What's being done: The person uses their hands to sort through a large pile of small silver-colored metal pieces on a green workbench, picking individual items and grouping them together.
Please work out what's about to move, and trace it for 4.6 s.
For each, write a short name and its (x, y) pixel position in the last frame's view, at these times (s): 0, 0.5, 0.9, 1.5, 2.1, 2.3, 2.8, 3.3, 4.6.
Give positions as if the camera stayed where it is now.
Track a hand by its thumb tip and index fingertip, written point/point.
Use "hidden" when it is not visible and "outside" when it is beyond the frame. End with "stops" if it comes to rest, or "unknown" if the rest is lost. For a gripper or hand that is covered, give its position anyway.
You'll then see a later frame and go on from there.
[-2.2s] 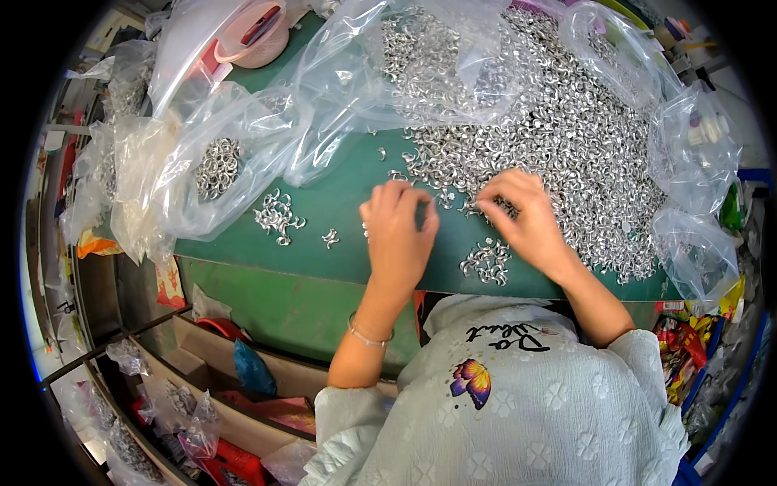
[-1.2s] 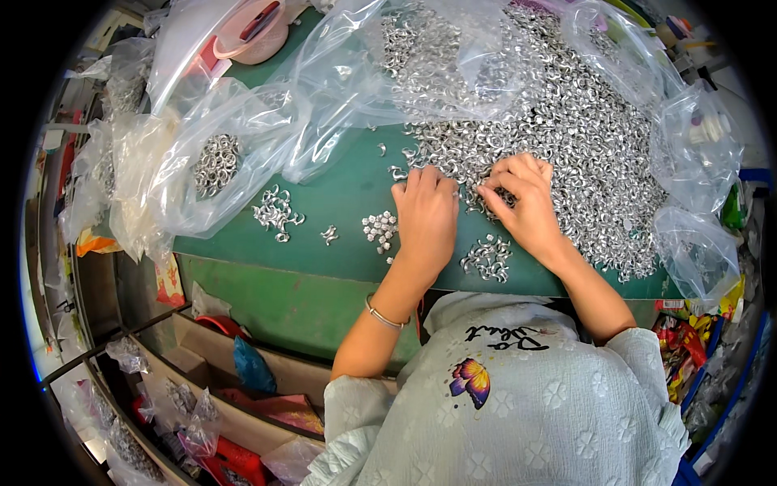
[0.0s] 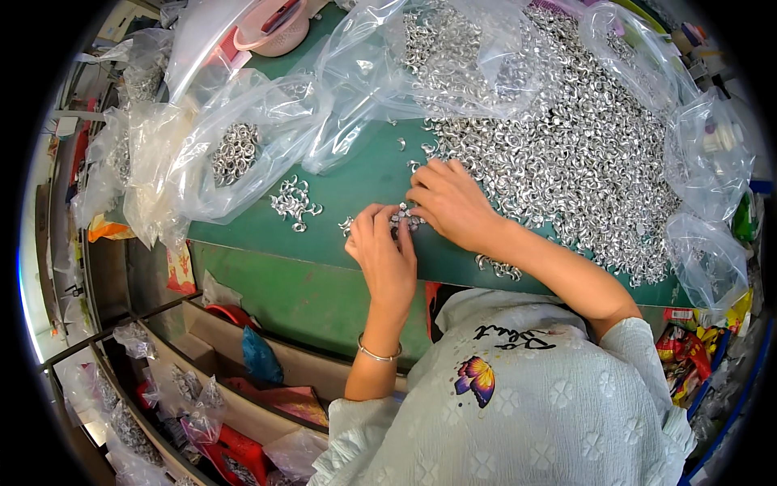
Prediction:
left hand: (404, 223)/(396, 208) (464, 221)/(464, 206) (451, 216)/(448, 200) (441, 223)/(441, 211) (465, 192)/(465, 182) (450, 190)/(453, 181) (468, 194)/(468, 181) (427, 222)/(423, 211) (441, 222)/(434, 205)
right hand: (424, 205)/(416, 197) (503, 178)/(504, 169) (474, 201)/(480, 194) (494, 186)/(496, 177) (491, 182)/(498, 179) (507, 171)/(513, 168) (502, 199)/(507, 194) (476, 210)/(480, 204) (495, 182)/(494, 179)

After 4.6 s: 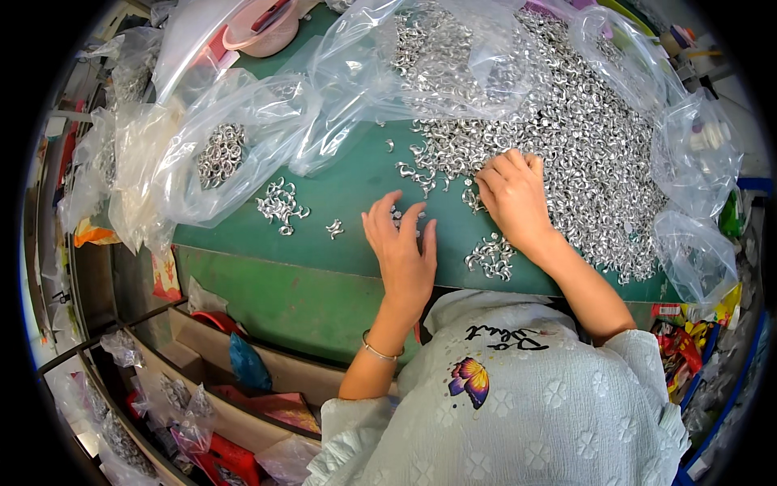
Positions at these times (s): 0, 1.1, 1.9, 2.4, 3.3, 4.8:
left hand: (428, 224)/(422, 206) (416, 223)/(405, 202) (426, 235)/(408, 209) (406, 250)/(385, 223) (401, 242)/(392, 217) (390, 256)/(431, 253)
right hand: (482, 183)/(482, 180) (442, 224)/(441, 212) (500, 194)/(493, 183) (491, 187)/(492, 181) (445, 219)/(445, 213) (422, 297)/(392, 270)

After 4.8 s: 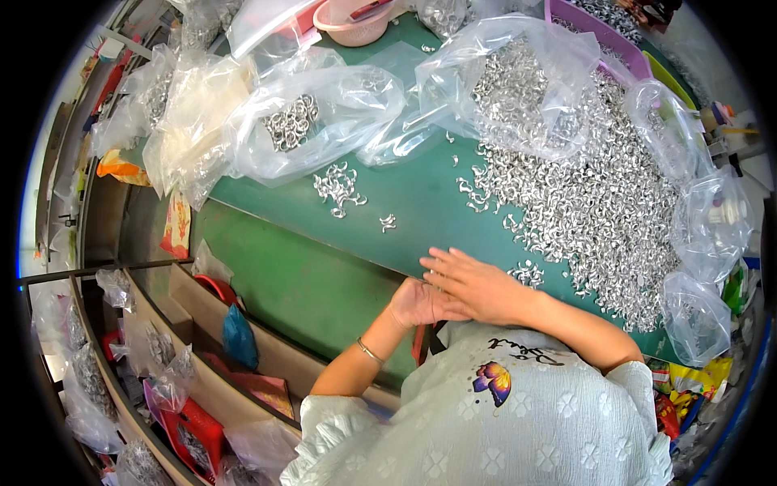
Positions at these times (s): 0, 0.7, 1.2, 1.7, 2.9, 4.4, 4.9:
bunch of flower-shaped silver pieces: hidden hidden (447, 325) (522, 282) hidden hidden hidden
bunch of curved silver pieces: (526, 276) (526, 276) (526, 276) (526, 276) (526, 276) (526, 276) (513, 286)
left hand: (422, 264)/(462, 269) (441, 276)/(456, 283) (450, 304)/(461, 309) (523, 255)/(535, 248) (693, 195)/(690, 189) (485, 310)/(497, 317) (481, 283)/(519, 303)
right hand: (447, 308)/(426, 276) (441, 330)/(424, 319) (504, 307)/(494, 300) (589, 283)/(583, 274) (616, 282)/(613, 274) (506, 250)/(504, 245) (513, 303)/(507, 278)

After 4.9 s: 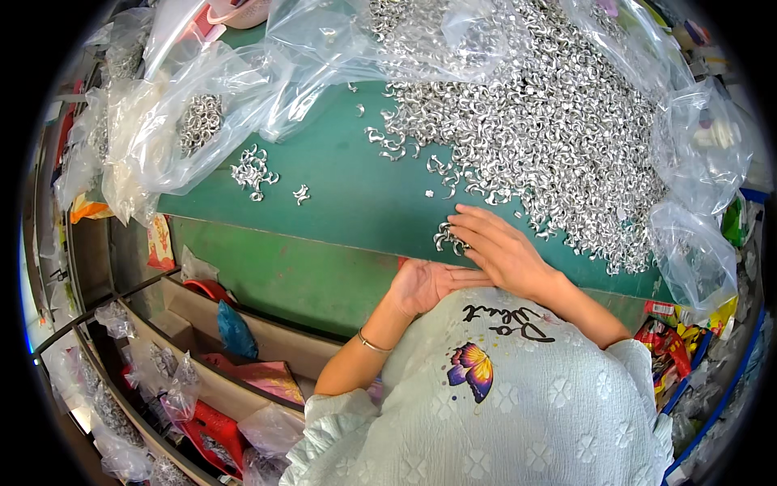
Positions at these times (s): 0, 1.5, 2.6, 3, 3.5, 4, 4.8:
bunch of curved silver pieces: (452, 238) (488, 236) hidden hidden hidden hidden hidden
tiny cluster of silver pieces: (301, 193) (301, 193) (301, 193) (301, 193) (301, 193) (301, 193) (394, 280)
left hand: (429, 235)/(479, 252) (460, 205)/(481, 193) (363, 170)/(371, 155) (268, 192)/(240, 181) (281, 165)/(271, 144) (253, 191)/(258, 185) (386, 251)/(405, 250)
right hand: (465, 255)/(451, 228) (510, 233)/(499, 221) (499, 206)/(488, 194) (431, 231)/(410, 211) (334, 219)/(309, 196) (338, 180)/(315, 162) (445, 241)/(431, 217)

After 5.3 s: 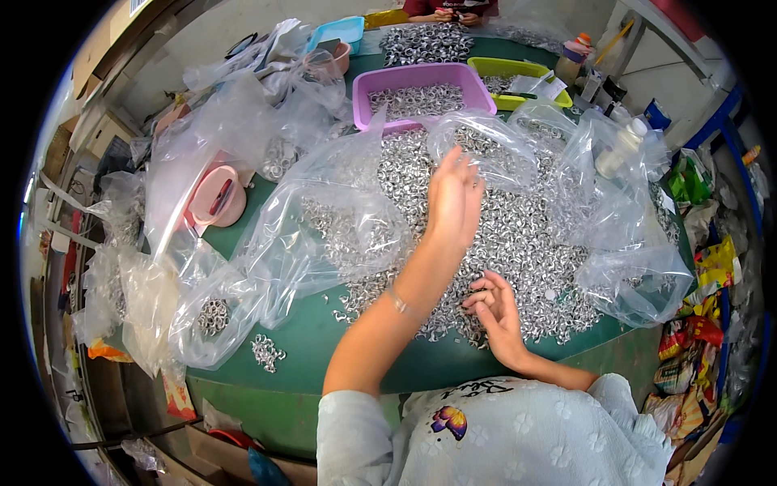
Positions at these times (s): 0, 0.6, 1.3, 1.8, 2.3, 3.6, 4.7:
bunch of silver hook-shaped pieces: (266, 352) (266, 352) (272, 394) (295, 389) (318, 212) hidden hidden
left hand: (464, 160)/(461, 149) (264, 386)/(246, 379) (273, 393)/(262, 388) (281, 383)/(274, 367) (293, 213)/(296, 198) (367, 338)/(374, 315) (343, 321)/(342, 301)
right hand: (473, 305)/(481, 270) (320, 371)/(298, 352) (277, 398)/(269, 386) (292, 374)/(281, 378) (358, 231)/(339, 217) (399, 354)/(387, 316) (390, 285)/(390, 284)

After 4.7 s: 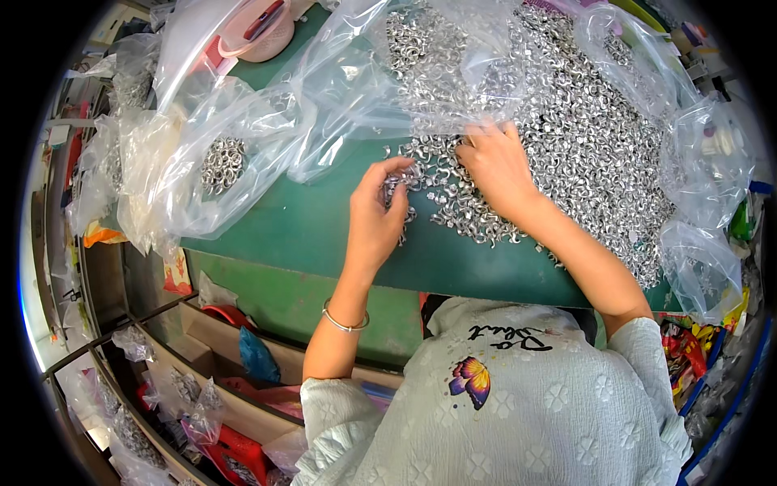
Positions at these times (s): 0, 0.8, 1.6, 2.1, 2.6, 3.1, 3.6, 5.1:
heap of curved silver pieces: (399, 188) (404, 197) (390, 182) (357, 189) stops
left hand: (401, 188)/(407, 162) (405, 182)/(414, 164) (407, 223)/(415, 195) (417, 216)/(422, 195) (437, 239)/(441, 218) (437, 260)/(443, 240) (454, 276)/(457, 258) (469, 223)/(468, 207)
right hand: (469, 159)/(468, 158) (613, 37)/(607, 28) (481, 234)/(474, 208) (476, 205)/(470, 185) (473, 231)/(467, 213) (484, 247)/(472, 228) (492, 264)/(480, 245) (506, 221)/(496, 197)

